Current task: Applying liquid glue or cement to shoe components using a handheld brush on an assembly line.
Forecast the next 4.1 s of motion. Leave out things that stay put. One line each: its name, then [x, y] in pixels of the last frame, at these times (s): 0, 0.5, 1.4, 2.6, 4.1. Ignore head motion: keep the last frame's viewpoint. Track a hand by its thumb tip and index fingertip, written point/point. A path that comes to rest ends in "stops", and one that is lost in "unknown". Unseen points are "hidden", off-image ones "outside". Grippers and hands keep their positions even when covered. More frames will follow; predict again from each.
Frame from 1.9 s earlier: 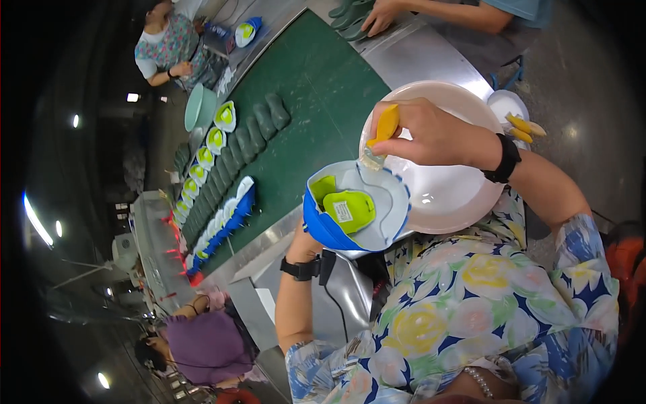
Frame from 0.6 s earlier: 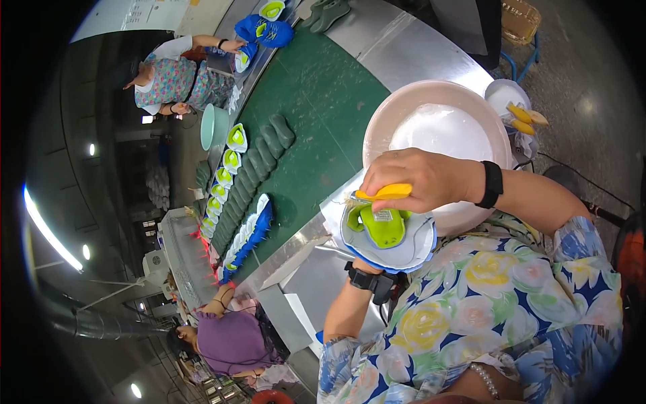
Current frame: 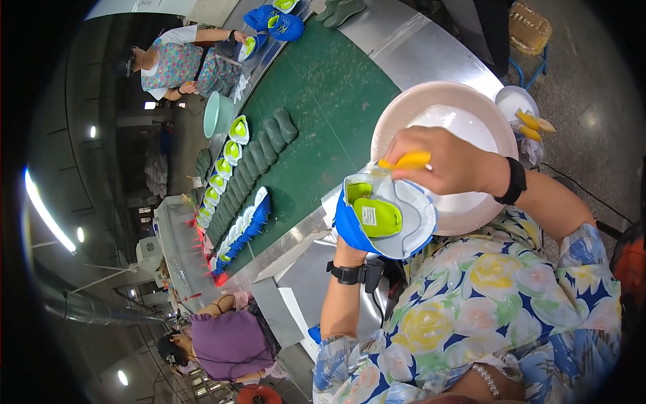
yellow-handled glue brush: [402, 163] [388, 139] [446, 126] [424, 169] [441, 120]
blue shoe upper with lime lining: [384, 215] [381, 206] [272, 199] stops
blue shoe upper with lime lining: hidden hidden [329, 355] [351, 261] [388, 171]
left hand: [356, 192]/[363, 172] [346, 195]/[352, 179] [260, 247]/[253, 251] [357, 277]/[359, 260] [352, 164]/[361, 148]
right hand: [400, 175]/[401, 166] [386, 155]/[393, 142] [442, 121]/[445, 119] [424, 177]/[425, 171] [437, 131]/[437, 119]

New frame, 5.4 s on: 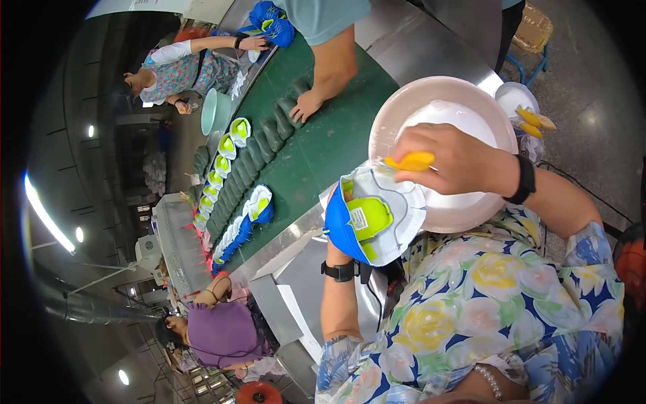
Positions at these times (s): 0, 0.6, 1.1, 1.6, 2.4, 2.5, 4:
yellow-handled glue brush: [406, 163] [437, 149] [450, 146] [448, 184] [475, 184] [476, 185] [466, 128]
blue shoe upper with lime lining: [373, 215] [305, 185] [267, 198] stops
blue shoe upper with lime lining: hidden hidden hidden hidden [349, 301] [345, 298] [371, 180]
left hand: [338, 196]/[345, 182] [303, 194]/[297, 189] [400, 179]/[395, 177] [395, 242]/[399, 244] [339, 307]/[347, 305] [336, 305]/[341, 304] [353, 196]/[345, 172]
right hand: [406, 177]/[409, 167] [429, 153]/[439, 152] [438, 155]/[453, 154] [445, 194]/[453, 187] [475, 182]/[475, 174] [475, 183]/[476, 175] [455, 140]/[464, 135]

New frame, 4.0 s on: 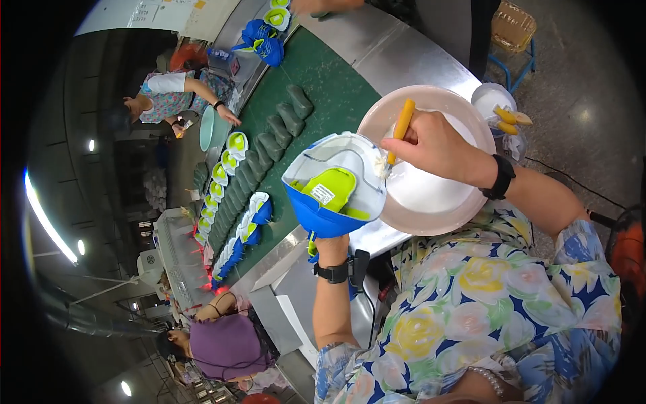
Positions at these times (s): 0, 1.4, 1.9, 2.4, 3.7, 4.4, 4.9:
yellow-handled glue brush: [398, 135] [382, 173] [382, 178] [381, 179] [432, 141] [426, 178] [394, 111]
blue shoe upper with lime lining: [335, 185] [363, 214] [369, 218] [373, 224] [267, 208] stops
blue shoe upper with lime lining: [328, 256] [328, 256] [328, 256] [328, 256] [328, 256] [294, 214] [359, 182]
left hand: [320, 198]/[315, 180] [354, 200]/[377, 186] [357, 203]/[378, 193] [341, 203]/[353, 189] [265, 231]/[260, 229] [284, 219]/[281, 207] [319, 187]/[314, 172]
right hand: [387, 146]/[399, 141] [382, 187]/[381, 178] [386, 190]/[385, 176] [384, 194]/[383, 179] [427, 139]/[432, 137] [432, 187]/[431, 178] [388, 128]/[402, 116]

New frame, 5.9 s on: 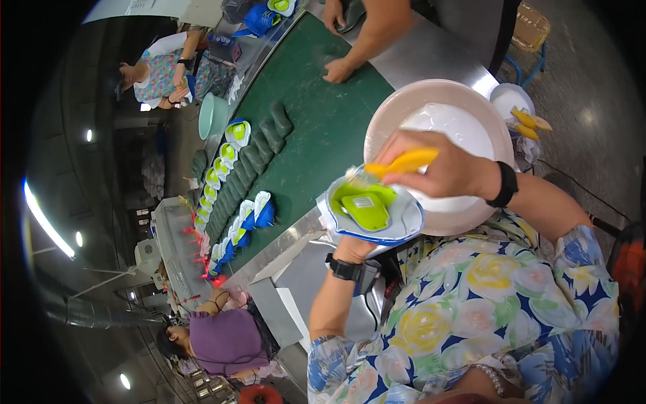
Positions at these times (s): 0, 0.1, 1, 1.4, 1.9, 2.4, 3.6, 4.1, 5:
yellow-handled glue brush: [396, 165] [382, 191] [383, 145] [435, 141] [473, 123] [431, 151] [439, 107] [448, 143] [439, 137]
blue shoe upper with lime lining: [373, 209] [391, 222] [371, 207] [298, 184] [270, 193] stops
blue shoe upper with lime lining: [351, 277] [351, 277] [351, 277] [351, 277] [351, 277] [349, 264] [375, 186] [369, 161] [401, 203]
left hand: [354, 198]/[375, 187] [366, 198]/[390, 188] [343, 191]/[348, 176] [300, 195]/[297, 190] [302, 240]/[301, 229] [347, 287]/[347, 272] [343, 187]/[342, 161] [356, 177]/[328, 164] [364, 195]/[383, 177]
right hand: [388, 181]/[387, 164] [379, 197]/[377, 178] [385, 166]/[388, 149] [431, 141]/[435, 138] [468, 122]/[471, 121] [429, 159]/[435, 152] [432, 120]/[443, 110] [438, 148]/[440, 150] [438, 151]/[446, 137]

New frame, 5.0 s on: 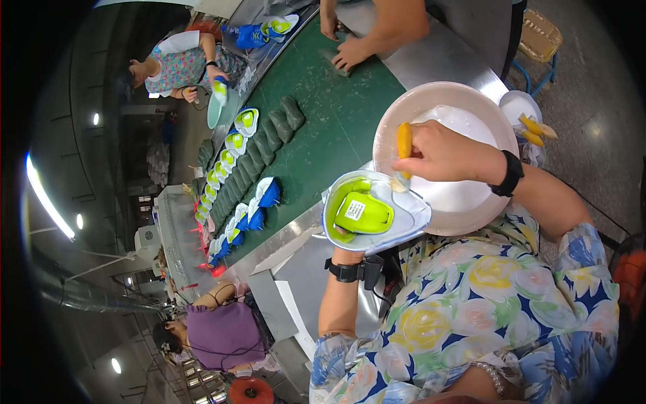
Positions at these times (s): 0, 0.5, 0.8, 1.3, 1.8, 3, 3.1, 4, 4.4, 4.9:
yellow-handled glue brush: [404, 155] [410, 164] [396, 140] [463, 155] [455, 137] [471, 142] [457, 145] [429, 110] [446, 117] [451, 122]
blue shoe upper with lime lining: [373, 211] [369, 211] [368, 207] [300, 176] hidden [266, 184] stops
blue shoe upper with lime lining: hidden hidden hidden hidden [386, 359] [336, 261] [336, 259] [380, 177] [369, 155] [383, 170]
left hand: [342, 201]/[362, 186] [331, 202]/[346, 185] [332, 198]/[343, 182] [302, 188]/[296, 181] [298, 288]/[297, 282] [351, 261]/[351, 243] [352, 276]/[354, 257] [358, 168]/[356, 146] [353, 160]/[332, 142] [353, 167]/[349, 151]
right hand: [402, 167]/[411, 154] [408, 179]/[412, 165] [389, 153]/[402, 142] [457, 155]/[463, 153] [449, 126]/[455, 129] [467, 147]/[471, 145] [453, 151]/[458, 147] [426, 123]/[434, 111] [435, 124]/[445, 122] [445, 135]/[449, 124]

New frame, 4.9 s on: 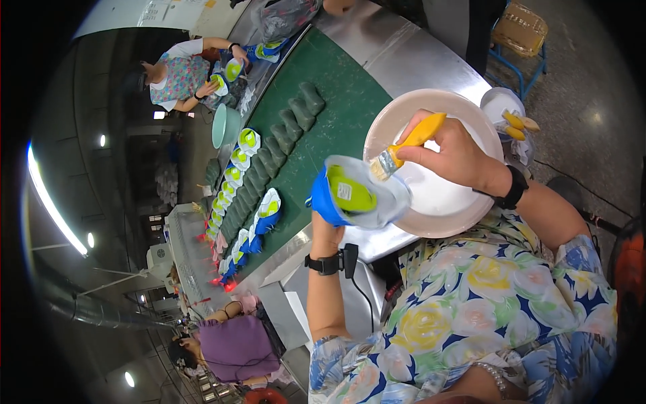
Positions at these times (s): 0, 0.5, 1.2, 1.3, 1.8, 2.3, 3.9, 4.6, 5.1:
yellow-handled glue brush: [407, 146] [381, 172] [405, 171] [385, 156] [396, 167] [450, 155] [470, 133] [456, 113] [459, 136]
blue shoe upper with lime lining: [358, 194] [360, 201] [363, 213] [364, 215] [334, 193] [273, 196] [278, 188] stops
black shoe upper with red lining: hidden hidden hidden hidden [331, 153] [331, 153] [348, 212] [379, 167] [376, 161]
right hand: [401, 160]/[405, 149] [381, 189]/[383, 173] [404, 185]/[406, 169] [386, 172]/[394, 156] [386, 174]/[399, 169] [445, 154]/[453, 153] [469, 149]/[470, 140] [445, 121]/[455, 117] [455, 143]/[458, 137]

